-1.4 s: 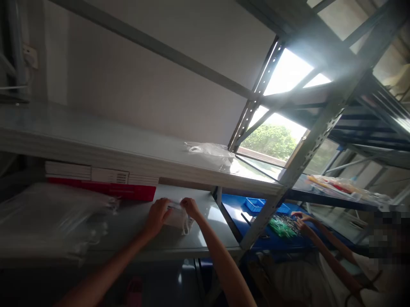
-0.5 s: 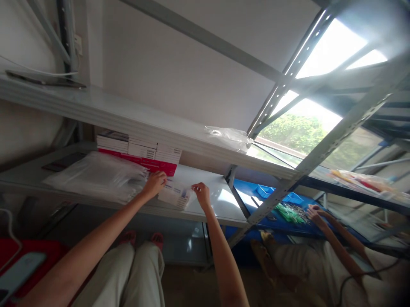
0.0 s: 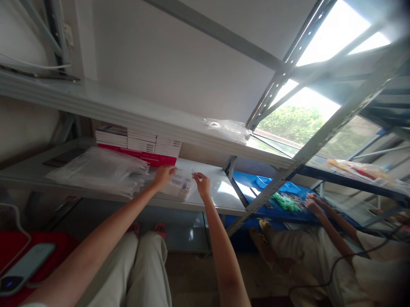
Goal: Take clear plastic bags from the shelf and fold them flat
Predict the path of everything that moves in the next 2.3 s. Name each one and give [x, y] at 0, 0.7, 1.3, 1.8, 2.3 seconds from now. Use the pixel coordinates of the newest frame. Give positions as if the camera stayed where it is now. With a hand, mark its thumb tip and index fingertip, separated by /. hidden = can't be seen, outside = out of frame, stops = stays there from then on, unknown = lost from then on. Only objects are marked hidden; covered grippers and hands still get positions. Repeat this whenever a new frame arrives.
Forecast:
left hand: [176, 170]/[176, 169] [171, 189]/[169, 190] [160, 179]/[161, 184] [168, 172]/[167, 178] unknown
right hand: [195, 176]/[193, 176] [182, 193]/[181, 193] [195, 192]/[191, 194] [194, 182]/[194, 179] [191, 193]/[190, 188]

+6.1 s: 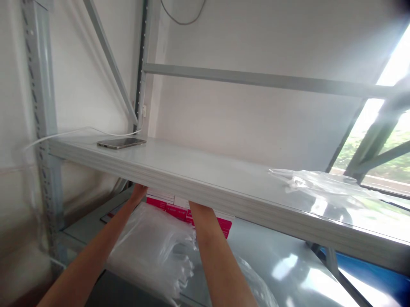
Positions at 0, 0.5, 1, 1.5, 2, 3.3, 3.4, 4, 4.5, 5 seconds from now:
clear plastic bag: [251, 281] [251, 281] [251, 281] outside outside outside outside outside outside outside

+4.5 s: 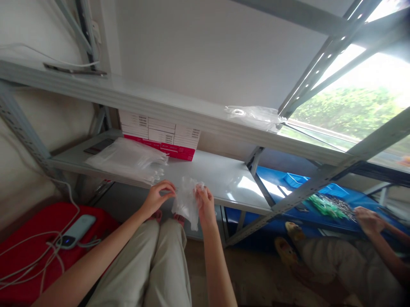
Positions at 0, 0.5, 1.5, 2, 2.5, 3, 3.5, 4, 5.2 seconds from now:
clear plastic bag: [186, 201] [175, 206] [189, 176] [188, 172] [199, 171] [197, 177] [195, 183] [194, 184] [189, 188]
left hand: [176, 193]/[173, 194] [181, 187]/[182, 185] [181, 158]/[182, 159] [186, 152]/[185, 153] [190, 158]/[185, 155] unknown
right hand: [198, 188]/[200, 193] [193, 190]/[196, 198] [226, 166]/[220, 165] [198, 182]/[193, 177] [203, 181]/[200, 178] [199, 184]/[195, 181] [225, 193]/[224, 194] [227, 201]/[225, 200] [187, 174]/[186, 172]

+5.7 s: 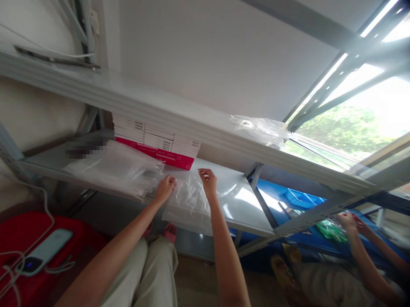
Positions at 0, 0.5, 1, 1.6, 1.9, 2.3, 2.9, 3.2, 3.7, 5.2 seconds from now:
right hand: [199, 173]/[197, 171] [189, 180]/[187, 179] [185, 183]/[183, 183] [190, 184]/[188, 182] [209, 187]/[209, 189] [189, 193]/[188, 191] [181, 191]/[177, 191] [176, 196]/[172, 192] [195, 192]/[193, 185] [196, 197]/[196, 193]

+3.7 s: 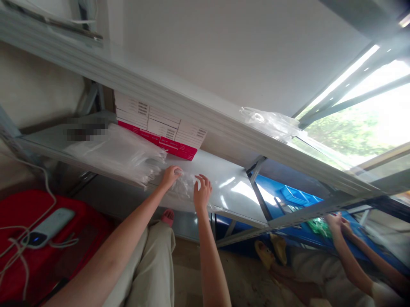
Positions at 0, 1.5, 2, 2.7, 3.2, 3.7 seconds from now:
clear plastic bag: [186, 187] [188, 188] [171, 161] [129, 154] [114, 170] [120, 182]
left hand: [180, 174]/[182, 171] [184, 168]/[182, 168] [160, 127]/[162, 125] [76, 137]/[88, 114] [89, 169]/[88, 158] [112, 155]/[119, 145]
right hand: [197, 182]/[195, 176] [198, 187]/[198, 184] [178, 155]/[180, 152] [133, 160]/[121, 156] [131, 186]/[112, 168] unknown

